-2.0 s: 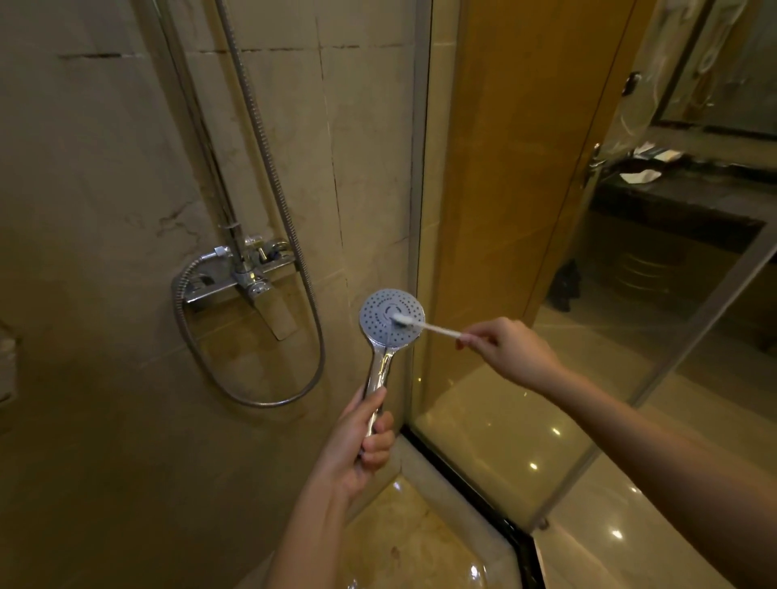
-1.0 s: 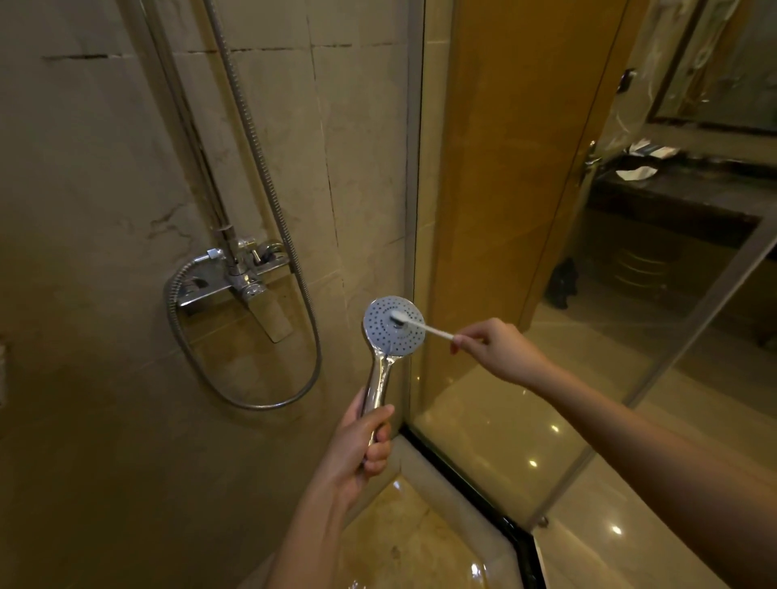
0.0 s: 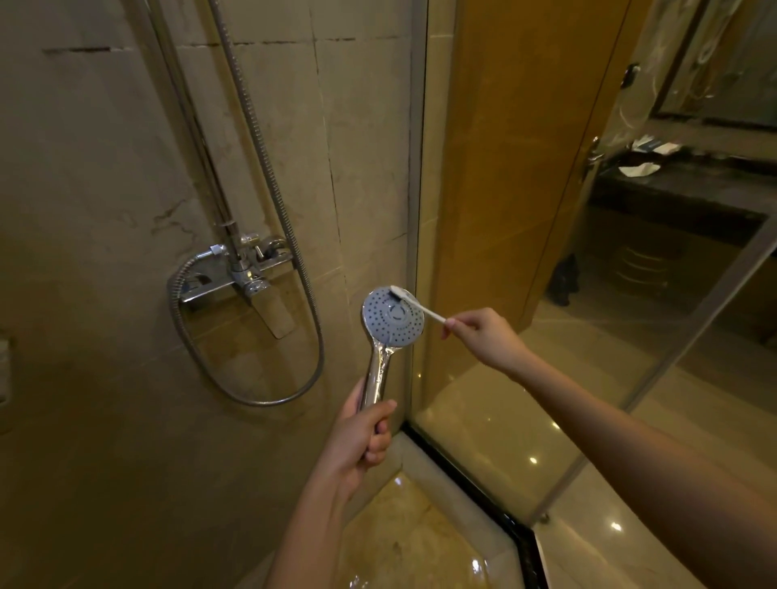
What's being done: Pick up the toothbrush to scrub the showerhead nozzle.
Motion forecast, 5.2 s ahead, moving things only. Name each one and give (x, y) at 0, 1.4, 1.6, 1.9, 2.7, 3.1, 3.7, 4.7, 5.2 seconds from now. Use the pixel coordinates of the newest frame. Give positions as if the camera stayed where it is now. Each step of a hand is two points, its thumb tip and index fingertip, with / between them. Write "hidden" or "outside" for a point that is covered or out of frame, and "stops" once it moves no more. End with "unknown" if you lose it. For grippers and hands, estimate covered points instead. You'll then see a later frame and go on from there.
chrome handheld showerhead: (384, 347) (401, 352) (387, 346) (394, 345) (411, 336) (402, 339) (393, 339) (405, 347) (404, 337)
white toothbrush: (425, 310) (466, 314) (447, 337) (445, 321) (417, 337) (438, 316) (434, 322) (418, 341) (434, 297)
left hand: (395, 407)/(391, 374) (393, 391)/(384, 417) (394, 378)/(378, 421) (386, 380)/(384, 420) (409, 379)/(406, 387) (401, 387)/(402, 363) (399, 387)/(397, 364) (398, 380)/(408, 365) (397, 377)/(405, 359)
right hand: (440, 322)/(437, 341) (484, 326)/(485, 342) (473, 349)/(472, 365) (463, 336)/(458, 352) (447, 344)/(442, 354) (459, 329)/(457, 348) (463, 334)/(462, 350) (448, 348)/(455, 369) (462, 308)/(468, 339)

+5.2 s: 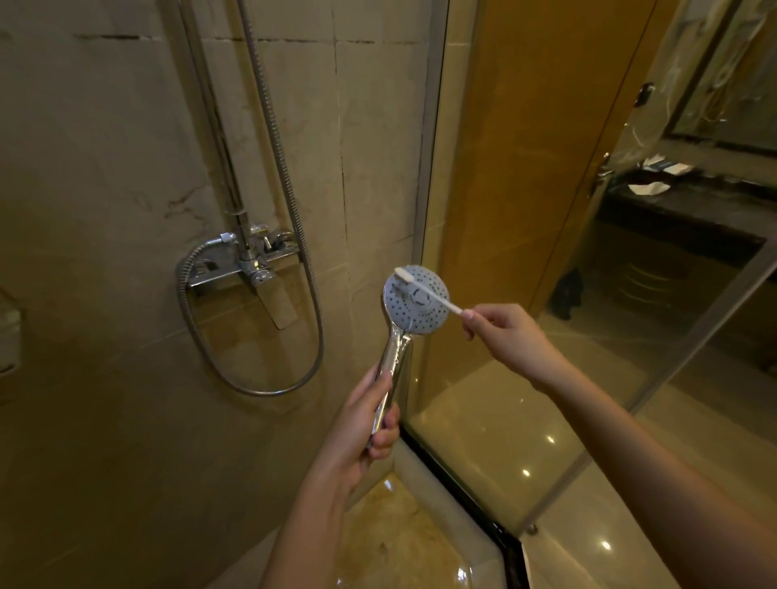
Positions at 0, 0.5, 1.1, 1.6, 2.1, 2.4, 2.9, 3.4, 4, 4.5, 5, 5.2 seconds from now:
chrome handheld showerhead: (403, 333) (403, 331) (399, 339) (383, 331) (381, 327) (380, 326) (376, 324) (383, 330) (390, 334) stops
white toothbrush: (435, 295) (440, 296) (437, 311) (445, 299) (423, 317) (423, 320) (421, 317) (429, 313) (431, 321) (425, 318) (427, 318) (424, 312)
left hand: (393, 370)/(403, 354) (399, 370)/(403, 350) (392, 381)/(400, 367) (375, 375)/(376, 377) (369, 367)/(362, 404) (366, 366)/(360, 405) (367, 364)/(358, 403) (377, 371)/(367, 391) (387, 377)/(380, 391) (387, 385)/(377, 383) (391, 400)/(385, 385) (396, 398)/(390, 382)
right hand: (461, 308)/(465, 338) (465, 310)/(474, 337) (458, 325)/(472, 354) (464, 314)/(475, 344) (443, 334)/(460, 364) (447, 331)/(463, 361) (444, 329)/(458, 359) (451, 324)/(466, 353) (453, 333)/(469, 362) (444, 329)/(461, 359) (443, 335)/(457, 363) (444, 326)/(457, 355)

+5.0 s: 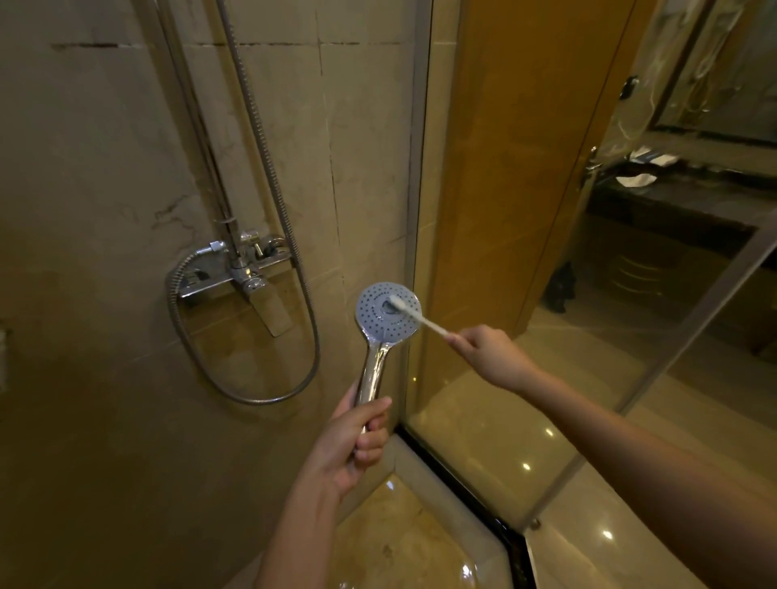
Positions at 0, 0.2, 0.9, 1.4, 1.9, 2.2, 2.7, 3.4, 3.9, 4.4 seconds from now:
chrome handheld showerhead: (380, 345) (384, 341) (397, 346) (377, 347) (369, 348) (368, 344) (361, 341) (354, 336) (360, 340) (360, 346)
white toothbrush: (424, 321) (421, 314) (424, 328) (417, 328) (415, 324) (421, 316) (405, 311) (395, 321) (401, 311) (394, 332)
left hand: (391, 406)/(385, 391) (396, 404)/(390, 388) (405, 412)/(404, 390) (387, 415)/(381, 378) (380, 414)/(375, 381) (377, 410)/(375, 385) (368, 403)/(359, 391) (365, 396)/(356, 360) (371, 402)/(359, 367) (359, 383)/(364, 370)
right hand: (441, 337)/(456, 364) (441, 328)/(456, 356) (450, 340)/(465, 368) (443, 341)/(457, 370) (438, 338)/(453, 368) (435, 335)/(449, 365) (420, 326)/(441, 354) (414, 332)/(437, 352) (422, 321)/(443, 345) (417, 340)/(441, 366)

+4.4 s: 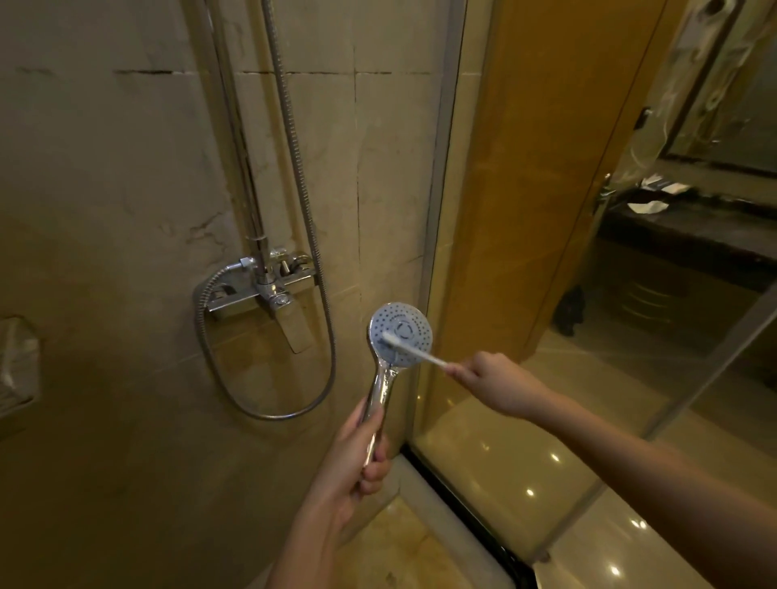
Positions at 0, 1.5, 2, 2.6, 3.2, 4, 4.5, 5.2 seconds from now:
chrome handheld showerhead: (388, 367) (378, 362) (372, 363) (383, 361) (367, 364) (337, 378) (242, 424) (120, 491)
white toothbrush: (420, 353) (431, 344) (439, 335) (420, 327) (400, 333) (396, 335) (73, 382) outside
left hand: (387, 405)/(392, 392) (373, 403)/(360, 430) (371, 405)/(359, 431) (386, 411)/(386, 392) (371, 417)/(365, 384) (341, 426)/(338, 418) (248, 466)/(247, 469) (115, 537)/(129, 521)
right hand: (443, 362)/(467, 390) (449, 360)/(470, 389) (454, 352)/(473, 382) (440, 341)/(463, 367) (423, 344)/(444, 368) (415, 343)/(438, 370) (155, 366)/(150, 362) outside

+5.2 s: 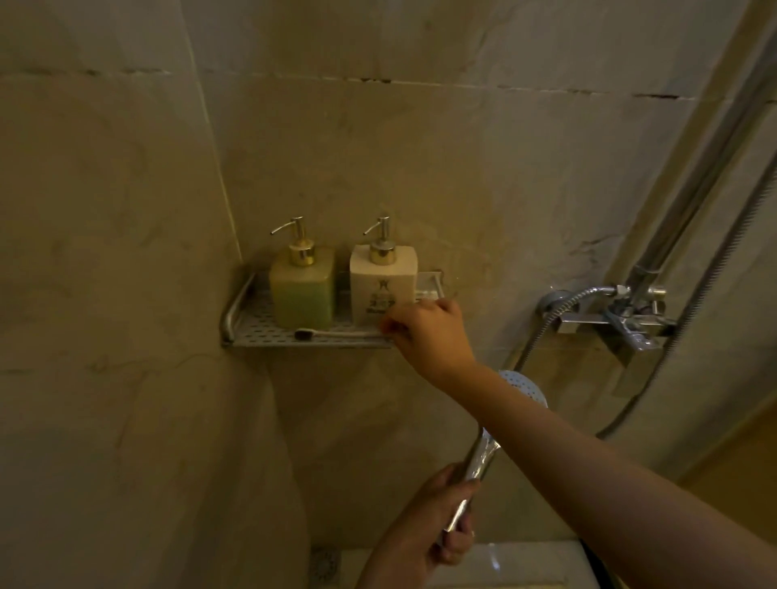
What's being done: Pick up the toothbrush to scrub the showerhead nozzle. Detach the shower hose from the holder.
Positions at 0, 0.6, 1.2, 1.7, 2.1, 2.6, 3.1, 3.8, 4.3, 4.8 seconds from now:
chrome handheld showerhead: (486, 447) (567, 434) outside outside outside outside outside outside outside outside
white toothbrush: (350, 333) (366, 332) hidden hidden hidden hidden hidden hidden hidden hidden
flexible metal shower hose: (643, 391) (643, 391) (643, 391) (643, 391) (643, 391) outside outside outside (770, 248) (665, 479)
left hand: (479, 483)/(486, 476) (537, 458)/(552, 485) outside outside outside outside outside outside outside outside
right hand: (392, 324)/(383, 321) (617, 402)/(609, 395) outside outside outside outside outside outside outside outside

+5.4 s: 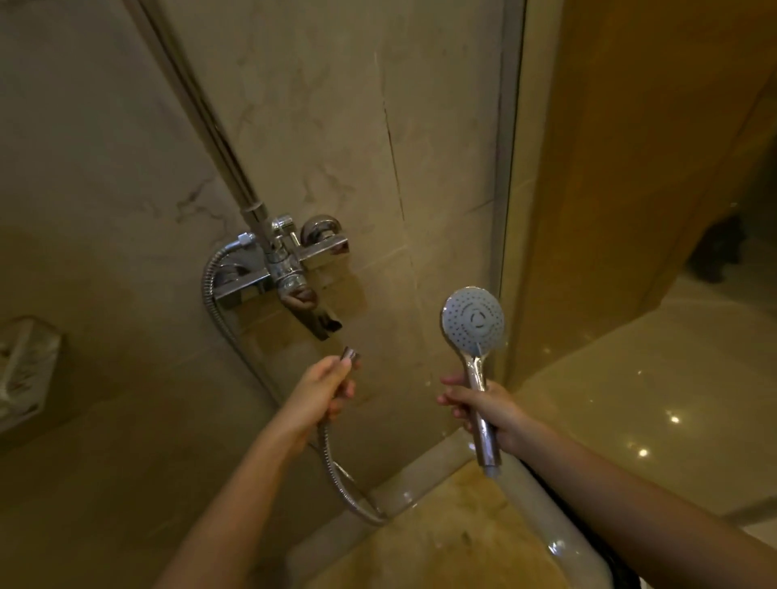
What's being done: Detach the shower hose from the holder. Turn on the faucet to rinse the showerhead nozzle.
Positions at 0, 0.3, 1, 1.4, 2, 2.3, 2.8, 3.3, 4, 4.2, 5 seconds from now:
chrome handheld showerhead: (475, 362) (449, 368) (428, 380) (422, 381) (413, 377) (414, 377) (413, 379) (410, 387) (450, 432) (454, 441) (467, 439)
flexible metal shower hose: (358, 508) (302, 563) (327, 502) (298, 513) (317, 505) (306, 513) (314, 510) (314, 520) (297, 408) (301, 414) (305, 417)
left hand: (349, 357)/(364, 366) (333, 336)/(323, 329) (334, 318)/(344, 318) (333, 319)/(340, 321) (332, 322)/(340, 323) (333, 322)/(339, 325) (332, 323)/(340, 328) (342, 337)/(349, 368) (424, 406)/(430, 425) (416, 410)/(421, 426) (428, 408)/(434, 426)
right hand: (442, 392)/(440, 384) (434, 405)/(433, 397) (421, 409)/(422, 407) (414, 408)/(418, 405) (398, 396)/(412, 402) (398, 395)/(414, 400) (397, 396)/(414, 399) (413, 368)/(406, 400) (452, 411)/(440, 441) (454, 420)/(448, 447) (465, 421)/(457, 435)

